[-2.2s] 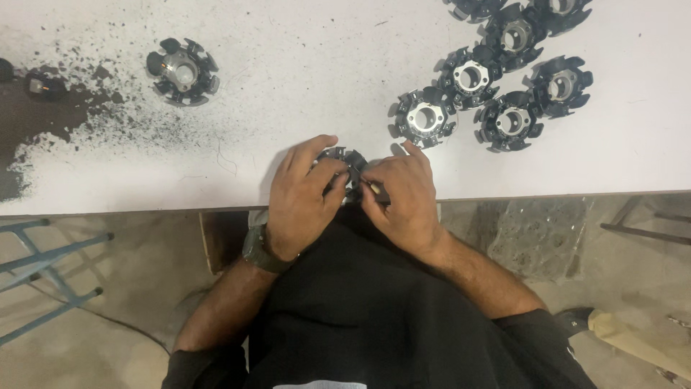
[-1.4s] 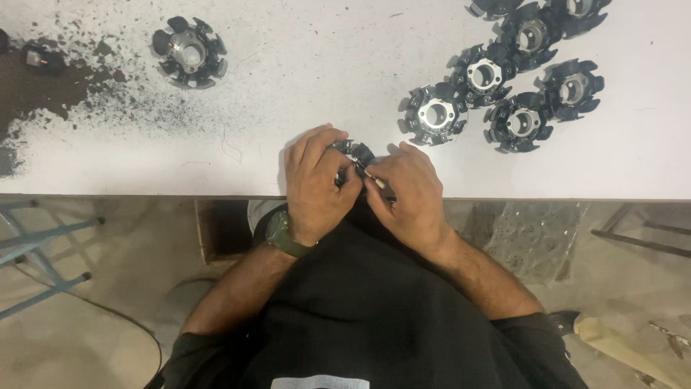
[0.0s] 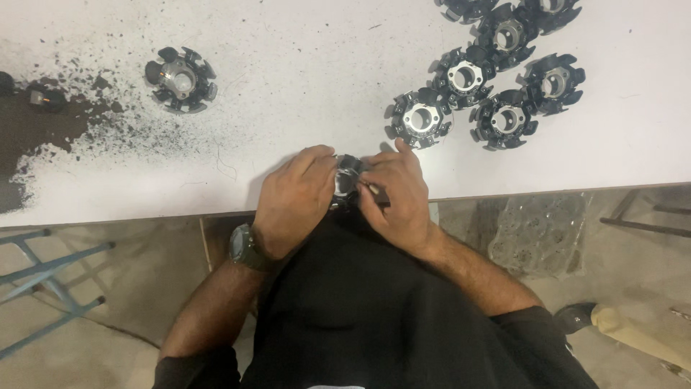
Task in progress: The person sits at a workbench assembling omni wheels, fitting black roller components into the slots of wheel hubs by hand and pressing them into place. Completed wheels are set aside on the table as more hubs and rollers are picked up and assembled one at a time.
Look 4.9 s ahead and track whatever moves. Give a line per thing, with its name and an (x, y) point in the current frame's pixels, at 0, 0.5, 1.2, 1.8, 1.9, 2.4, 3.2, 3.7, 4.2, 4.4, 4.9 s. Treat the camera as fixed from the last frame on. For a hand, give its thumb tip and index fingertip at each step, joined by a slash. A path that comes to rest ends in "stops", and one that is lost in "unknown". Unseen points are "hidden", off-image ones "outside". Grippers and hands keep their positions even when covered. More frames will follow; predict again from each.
black slotted wheel hub: (343, 180) (347, 183) (352, 179) (356, 181) (357, 182) (357, 135) (352, 112) stops
black slotted wheel hub: (179, 80) (179, 80) (179, 80) (179, 80) (179, 80) (179, 80) (301, 174) (307, 173) (309, 178) stops
small blade with cream taped handle: (371, 188) (372, 196) (371, 192) (379, 197) (380, 199) (398, 132) (368, 182) (346, 179) (344, 188) stops
left hand: (333, 171)/(333, 159) (333, 183)/(331, 175) (344, 187)/(341, 174) (352, 192)/(347, 179) (351, 191)/(347, 179) (243, 100)/(159, 74) (323, 191)/(313, 168) (313, 174)/(305, 168) (309, 180)/(305, 170) (310, 183)/(307, 174) (314, 177)/(309, 174)
right hand: (361, 183)/(364, 174) (359, 191)/(363, 184) (361, 186)/(364, 182) (367, 188)/(372, 186) (369, 187)/(372, 187) (385, 128)/(389, 127) (364, 184)/(369, 175) (339, 177)/(339, 170) (337, 186)/(336, 177) stops

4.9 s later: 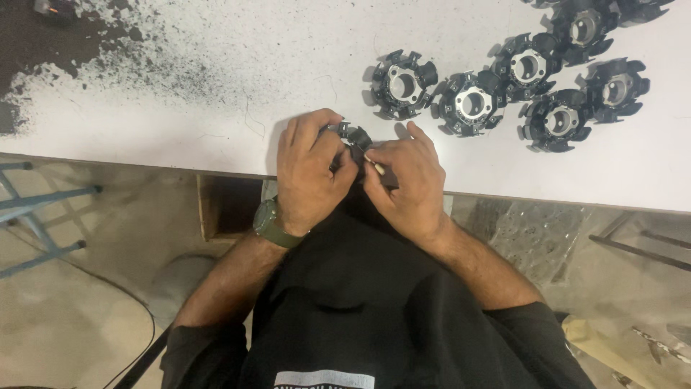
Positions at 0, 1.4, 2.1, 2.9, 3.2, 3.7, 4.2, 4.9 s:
black slotted wheel hub: (343, 150) (344, 151) (348, 152) (358, 157) (358, 156) (365, 155) stops
small blade with cream taped handle: (377, 166) (382, 157) (385, 151) (385, 171) (378, 171) (385, 170) (387, 180) (383, 180)
left hand: (343, 152)/(339, 147) (343, 143)/(338, 129) (341, 155)/(348, 139) (343, 155)/(345, 144) (344, 160)/(345, 147) (357, 177)/(359, 159) (352, 156)/(352, 145) (344, 158)/(344, 150)
right hand: (369, 165)/(373, 155) (371, 153)/(376, 146) (375, 153)/(377, 142) (372, 165)/(378, 159) (371, 167)/(376, 161) (375, 164)/(383, 156) (374, 172)/(384, 168) (370, 173)/(377, 167)

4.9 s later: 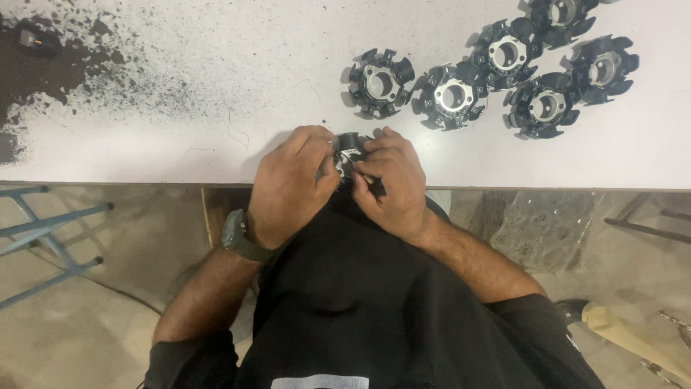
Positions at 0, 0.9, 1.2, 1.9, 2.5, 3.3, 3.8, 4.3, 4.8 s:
black slotted wheel hub: (380, 82) (380, 82) (452, 96) (555, 113) outside outside stops
black slotted wheel hub: (347, 160) (355, 165) (375, 92) (535, 46) (677, 82) (578, 27) (690, 97) outside hidden
black slotted wheel hub: (452, 96) (452, 96) (452, 96) (542, 116) outside outside stops
black slotted wheel hub: (505, 54) (505, 54) (505, 54) (514, 59) (622, 97) (547, 41) (630, 109) hidden hidden
black slotted wheel hub: (543, 106) (543, 106) (543, 106) (531, 120) outside outside stops
black slotted wheel hub: (601, 70) (601, 70) (601, 70) (601, 70) outside outside stops
black slotted wheel hub: outside outside outside outside outside outside (627, 112) outside outside
small blade with cream taped handle: (367, 178) (417, 172) (426, 157) (426, 157) (426, 157) (426, 157) (426, 157) (426, 157) (416, 148)
left hand: (328, 160)/(327, 151) (379, 195)/(342, 124) (382, 136)/(372, 58) (507, 91)/(559, 5) (593, 138)/outside (544, 74)/outside (619, 149)/outside (553, 112)/(566, 57) outside
right hand: (357, 172)/(362, 167) (404, 165)/(412, 157) (425, 134)/(456, 113) (498, 142)/(535, 131) outside (662, 123)/(673, 119) (544, 171)/(662, 162) outside (409, 150)/(423, 132)

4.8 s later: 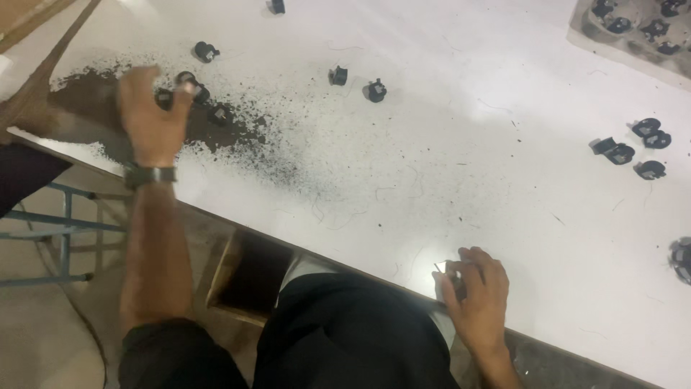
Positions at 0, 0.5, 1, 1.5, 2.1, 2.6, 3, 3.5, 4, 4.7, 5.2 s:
small blade with cream taped handle: (449, 274) (479, 268) (506, 262) (497, 262) (529, 158) (436, 30) (541, 108) (516, 255) (501, 268) (467, 273) (441, 264)
small black roller: hidden hidden hidden hidden hidden hidden hidden hidden hidden (404, 235) (416, 269)
small black roller: (339, 76) (339, 76) (461, 90) (498, 89) (498, 89) (434, 67) (444, 81) (444, 81) (444, 81) hidden hidden
small black roller: (375, 91) (375, 91) (375, 91) (375, 91) (375, 91) (436, 97) (439, 101) (439, 101) (439, 101) (439, 101) hidden
small black roller: (276, 5) (276, 5) (310, 17) hidden hidden hidden hidden hidden hidden hidden hidden
small black roller: (205, 51) (289, 44) (419, 57) (419, 57) (419, 57) (419, 57) (419, 57) (419, 57) (419, 57) hidden hidden
small black roller: (219, 113) (275, 116) (342, 130) (342, 130) hidden hidden hidden hidden hidden hidden hidden
left hand: (191, 75)/(165, 56) (325, 16)/(321, 14) outside (347, 81)/(338, 48) (441, 108)/(424, 48) (323, 78)/(311, 50) (255, 32)/(218, 8) (432, 126)/(436, 58) (418, 213)/(423, 203) (409, 249)/(404, 228) (402, 278)/(420, 251)
right hand: (440, 276)/(454, 266) (356, 224)/(362, 205) (504, 268)/(509, 263) (493, 267)/(491, 257) (529, 157)/(535, 149) (426, 8)/(433, 20) (533, 106)/(524, 106) (505, 260)/(497, 251) (487, 272)/(484, 266) (453, 280)/(456, 272) (406, 282)/(424, 265)

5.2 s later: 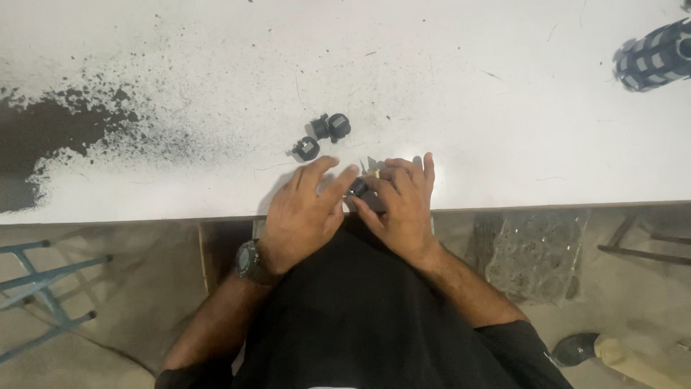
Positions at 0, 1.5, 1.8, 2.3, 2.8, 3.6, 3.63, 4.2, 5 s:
small blade with cream taped handle: (375, 172) hidden (374, 227) (375, 201) (375, 176) (373, 187) (373, 186) (377, 185) (398, 172)
small black roller: (357, 187) (358, 193) (357, 193) (356, 193) (358, 190) (358, 200) stops
left hand: (346, 201)/(350, 168) (351, 204)/(350, 198) (345, 206)/(344, 199) (345, 207)/(345, 200) (336, 196)/(352, 173) (345, 218)/(344, 210) (347, 216)/(346, 209) (343, 203)/(340, 194) (352, 212)/(347, 207)
right hand: (356, 203)/(366, 179) (365, 217)/(367, 209) (365, 219)/(368, 214) (363, 211)/(361, 212) (361, 205)/(367, 182) (356, 212)/(365, 194) (356, 213)/(364, 194) (362, 213)/(367, 191) (368, 221)/(368, 214)

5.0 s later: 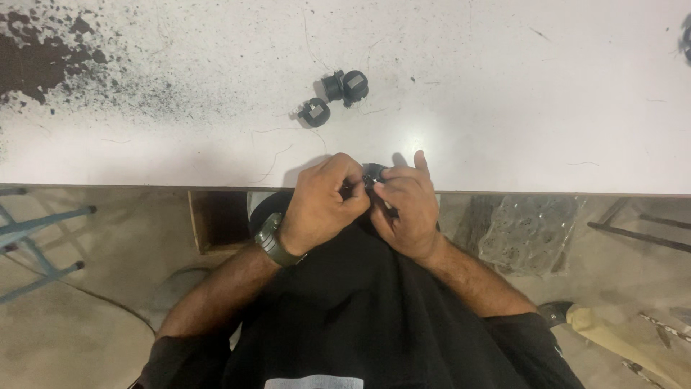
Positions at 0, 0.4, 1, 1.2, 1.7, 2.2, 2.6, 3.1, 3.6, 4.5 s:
small blade with cream taped handle: (416, 144) (429, 137) (382, 159) (381, 171) (377, 202) (376, 205) (377, 189) (378, 169) (379, 148) (382, 152)
small black roller: (373, 175) (456, 80) (482, 44) stops
small black roller: (315, 112) (315, 110) (358, 171) (359, 171) (359, 170) (360, 172) (359, 172) (353, 162) (355, 162) (361, 170)
left hand: (360, 185)/(355, 179) (315, 112)/(298, 77) (347, 186)/(348, 176) (345, 188)/(346, 179) (345, 190)/(346, 186) (346, 184)/(346, 178) (347, 183)/(348, 178) (335, 181)/(335, 172) (337, 168)/(340, 157) (340, 174)/(337, 174)
right hand: (377, 195)/(379, 189) (428, 153)/(420, 144) (358, 186)/(371, 165) (374, 193)/(372, 182) (366, 192)/(370, 188) (367, 194)/(371, 193) (367, 191)/(366, 193) (366, 188)/(360, 185) (359, 179)/(365, 153) (365, 187)/(372, 162)

